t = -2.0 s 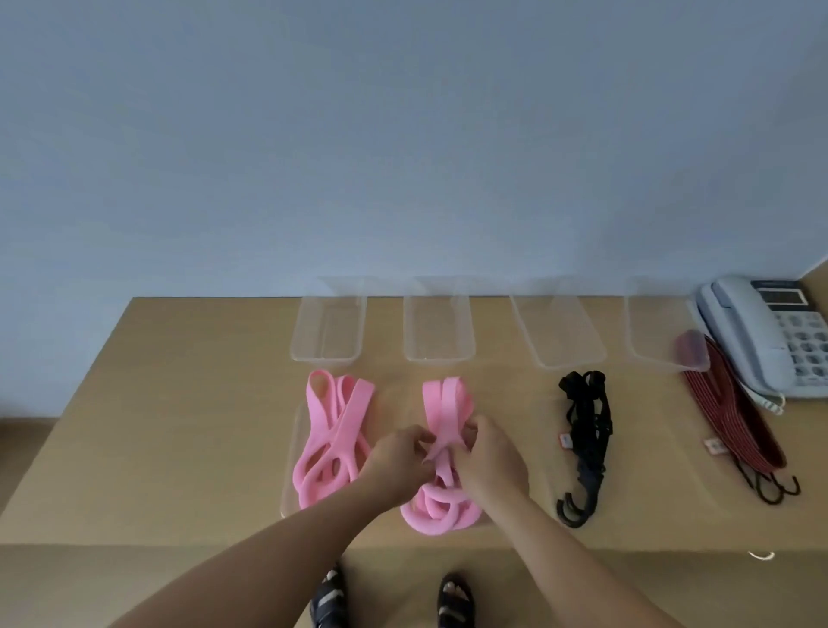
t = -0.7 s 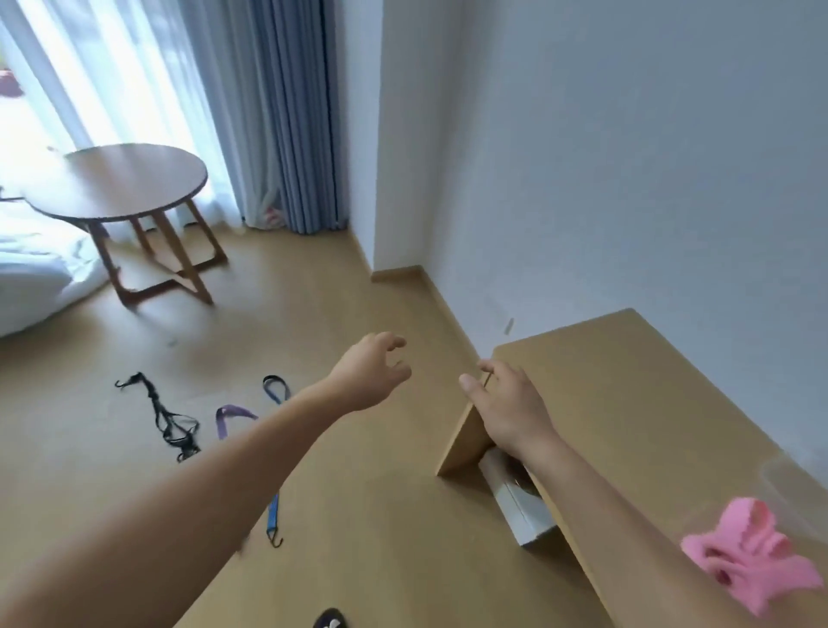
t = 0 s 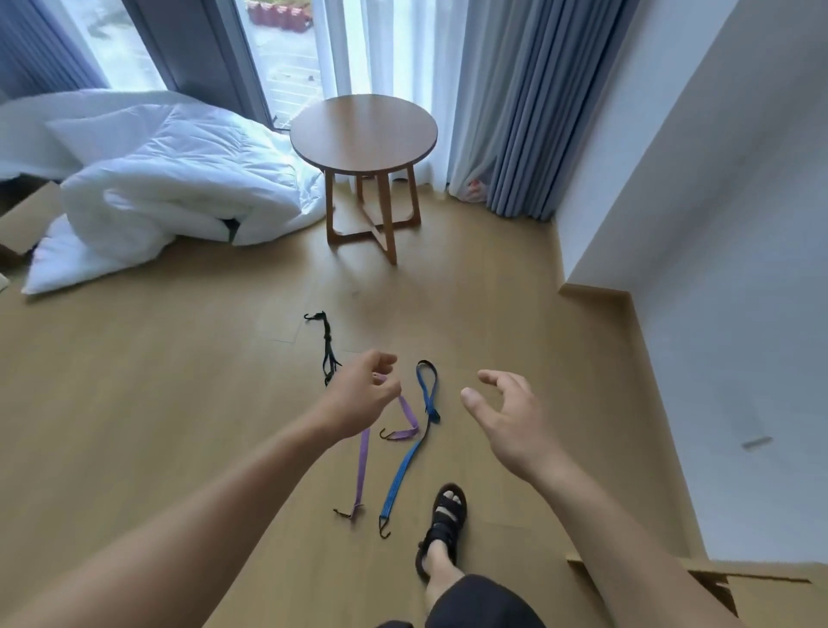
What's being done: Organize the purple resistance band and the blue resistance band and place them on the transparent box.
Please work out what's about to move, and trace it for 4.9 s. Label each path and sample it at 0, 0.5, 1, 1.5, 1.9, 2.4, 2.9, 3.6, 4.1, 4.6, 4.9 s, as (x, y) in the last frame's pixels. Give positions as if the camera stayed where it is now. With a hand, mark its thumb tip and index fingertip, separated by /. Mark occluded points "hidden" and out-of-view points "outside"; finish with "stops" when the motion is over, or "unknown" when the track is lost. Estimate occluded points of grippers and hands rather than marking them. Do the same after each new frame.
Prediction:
purple resistance band with hooks: (399, 404) (399, 404) (370, 392) (385, 392) (404, 322) (435, 251) (506, 230) (519, 173) (545, 168) (576, 182) (608, 202)
blue resistance band with hooks: (417, 443) (417, 443) (434, 446) (430, 428) (450, 370) (513, 298) (541, 270) (558, 258) (564, 251) (590, 259) (642, 305)
left hand: (397, 376)/(394, 354) (378, 376)/(374, 373) (375, 424)/(360, 417) (383, 396)/(386, 395) (404, 324)/(408, 326) (456, 219)/(458, 221) (520, 200)/(524, 200) (541, 85)/(564, 89) (564, 98)/(570, 92) (568, 149)/(601, 164) (569, 216)/(567, 215)
right hand: (466, 388)/(477, 371) (418, 372)/(427, 368) (418, 430)/(427, 429) (422, 402)/(419, 402) (452, 338)/(449, 334) (517, 238)/(512, 242) (553, 207)/(554, 205) (537, 150)/(564, 139) (559, 92)/(578, 94) (616, 67)/(632, 79) (780, 98)/(788, 121)

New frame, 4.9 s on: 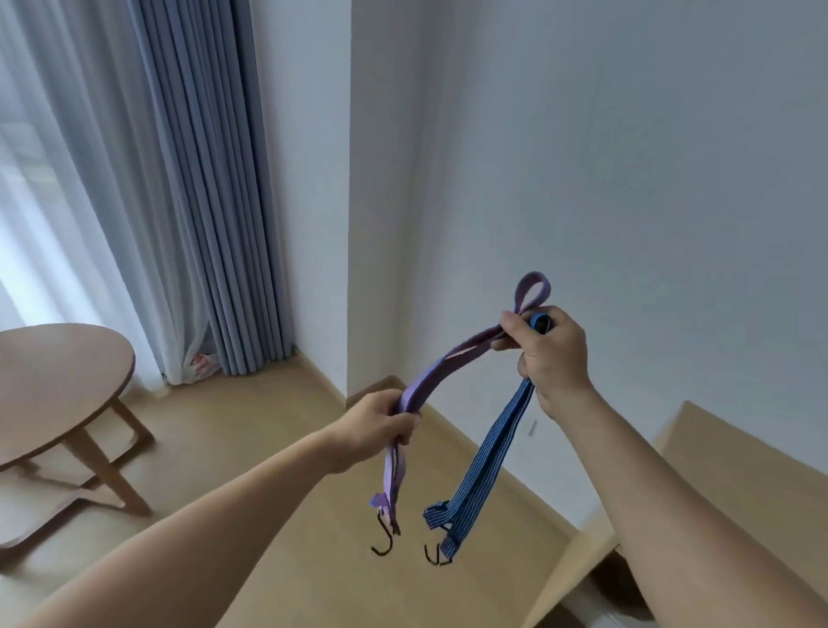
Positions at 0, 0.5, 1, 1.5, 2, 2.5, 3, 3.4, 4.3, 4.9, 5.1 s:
purple resistance band with hooks: (420, 386) (550, 372) (692, 431) (770, 531) (801, 458) outside outside outside hidden outside outside
blue resistance band with hooks: (494, 447) (649, 481) (785, 498) outside outside outside outside outside hidden hidden outside
left hand: (414, 423)/(412, 424) (557, 343)/(540, 351) (712, 356)/(650, 352) (812, 506)/(762, 485) outside outside outside outside unknown
right hand: (505, 312)/(519, 324) (567, 379)/(585, 370) (754, 347)/(733, 379) outside outside outside outside outside unknown

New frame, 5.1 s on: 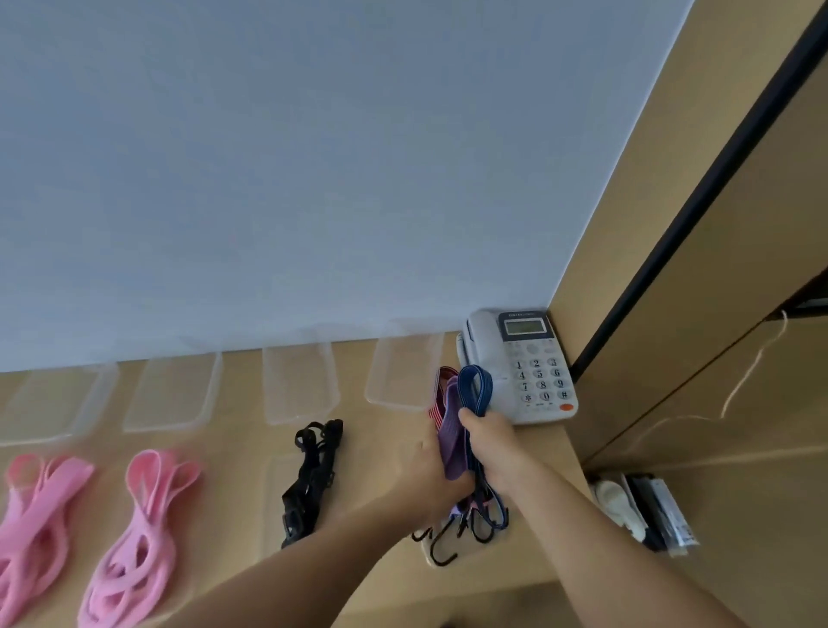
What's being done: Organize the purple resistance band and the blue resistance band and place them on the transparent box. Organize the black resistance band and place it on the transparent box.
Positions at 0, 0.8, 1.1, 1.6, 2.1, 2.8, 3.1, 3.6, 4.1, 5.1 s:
purple resistance band with hooks: (450, 438) (444, 448) (423, 474) stops
left hand: (472, 478)/(458, 433) (433, 464)/(436, 450) (335, 434)/(331, 409) outside unknown
right hand: (460, 416)/(450, 426) (454, 441)/(474, 421) (389, 426)/(401, 403) outside unknown

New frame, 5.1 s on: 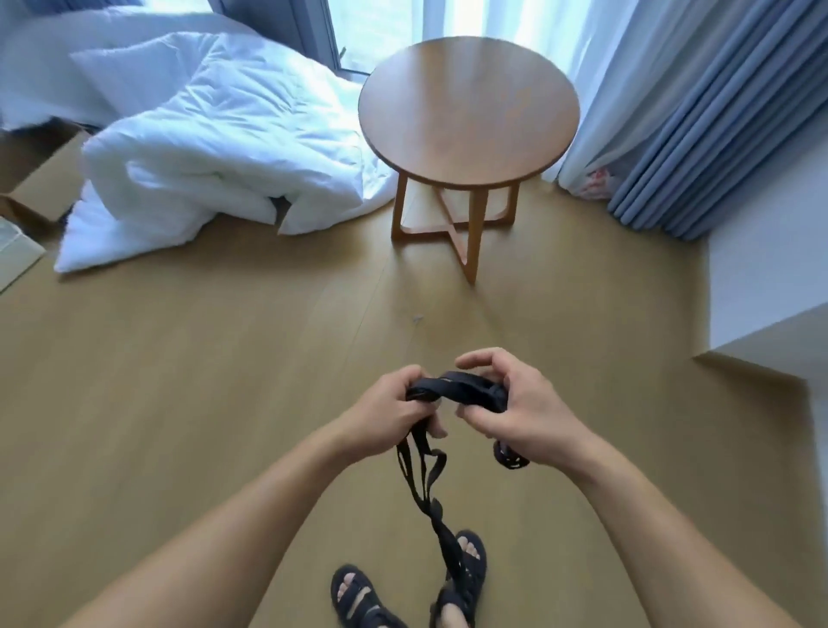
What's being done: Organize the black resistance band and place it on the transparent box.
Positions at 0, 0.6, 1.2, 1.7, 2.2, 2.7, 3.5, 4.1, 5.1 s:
black resistance band with hooks: (433, 421) (748, 298) outside hidden hidden hidden hidden hidden hidden
left hand: (433, 402)/(430, 404) (777, 259)/(715, 255) outside unknown
right hand: (462, 415)/(456, 374) outside outside unknown

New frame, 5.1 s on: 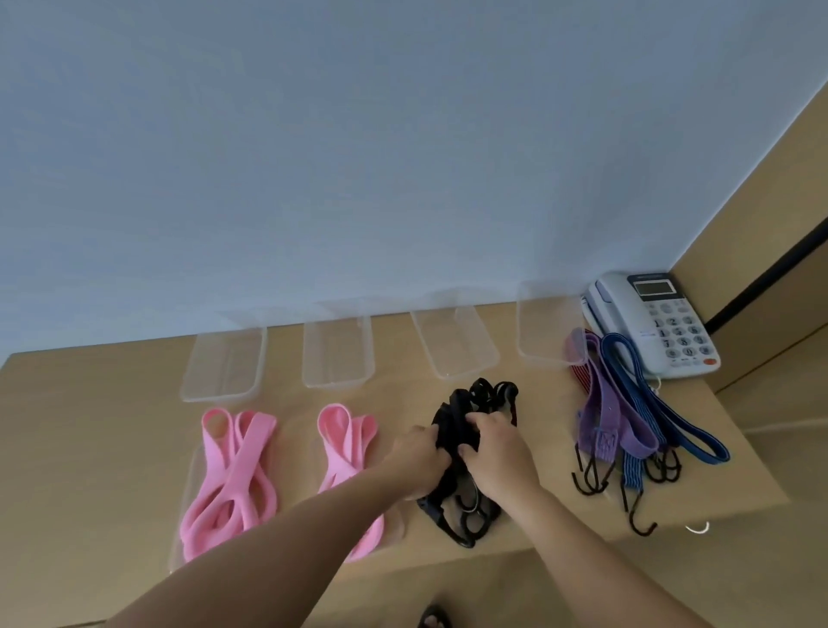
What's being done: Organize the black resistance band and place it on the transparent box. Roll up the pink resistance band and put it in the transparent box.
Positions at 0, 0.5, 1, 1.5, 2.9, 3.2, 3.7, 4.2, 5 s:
black resistance band with hooks: (455, 460) (440, 414) stops
pink resistance band: (235, 479) (235, 479) (235, 479) (232, 477) (135, 405) (94, 411) (124, 403) (107, 392) (102, 388)
left hand: (440, 451)/(442, 450) (311, 393)/(324, 369) (134, 451)/(158, 423) (169, 469)/(198, 443) (39, 282)/(83, 337) (16, 315)/(55, 335) (57, 336)/(85, 341) (34, 317)/(53, 324) (21, 322)/(25, 327)
right hand: (459, 439)/(466, 410) (373, 418)/(375, 392) (196, 481)/(208, 449) (164, 576)/(218, 497) (93, 309)/(57, 290) (51, 286)/(59, 328) (84, 329)/(61, 327) (61, 326)/(48, 320) outside/(19, 313)

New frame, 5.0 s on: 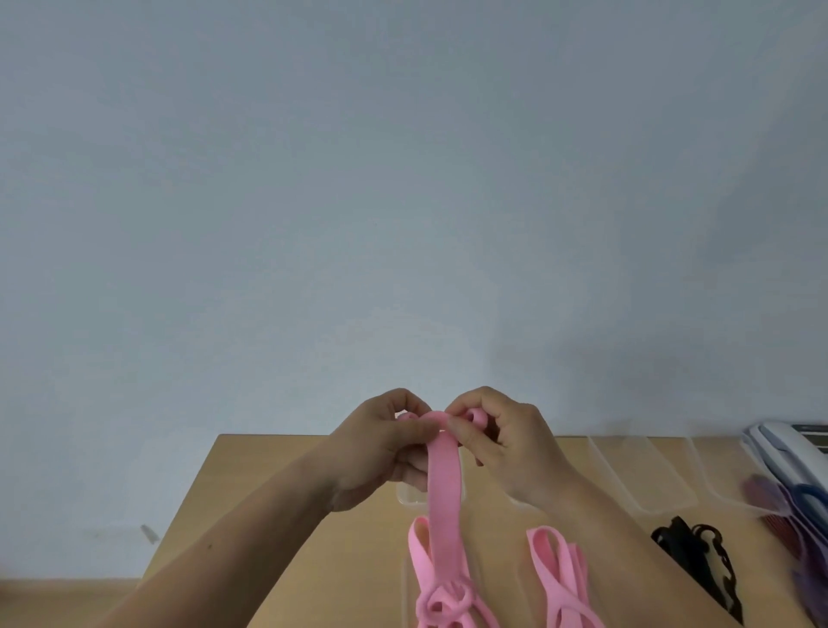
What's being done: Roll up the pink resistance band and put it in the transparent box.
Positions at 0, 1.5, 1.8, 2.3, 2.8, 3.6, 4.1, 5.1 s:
pink resistance band: (444, 486) (439, 485) (432, 486) (426, 481) (430, 476) (427, 458) (433, 471) (450, 465)
left hand: (439, 425)/(431, 428) (435, 432)/(441, 433) (435, 448)/(440, 427) (424, 451)/(432, 429) (424, 425)/(433, 435) (429, 456)/(423, 439) (437, 443)/(430, 437) (443, 462)/(441, 441)
right hand: (443, 419)/(447, 419) (447, 440)/(441, 432) (448, 441)/(446, 421) (437, 437)/(430, 424) (441, 442)/(431, 425) (436, 441)/(432, 420) (440, 457)/(437, 431) (450, 450)/(453, 421)

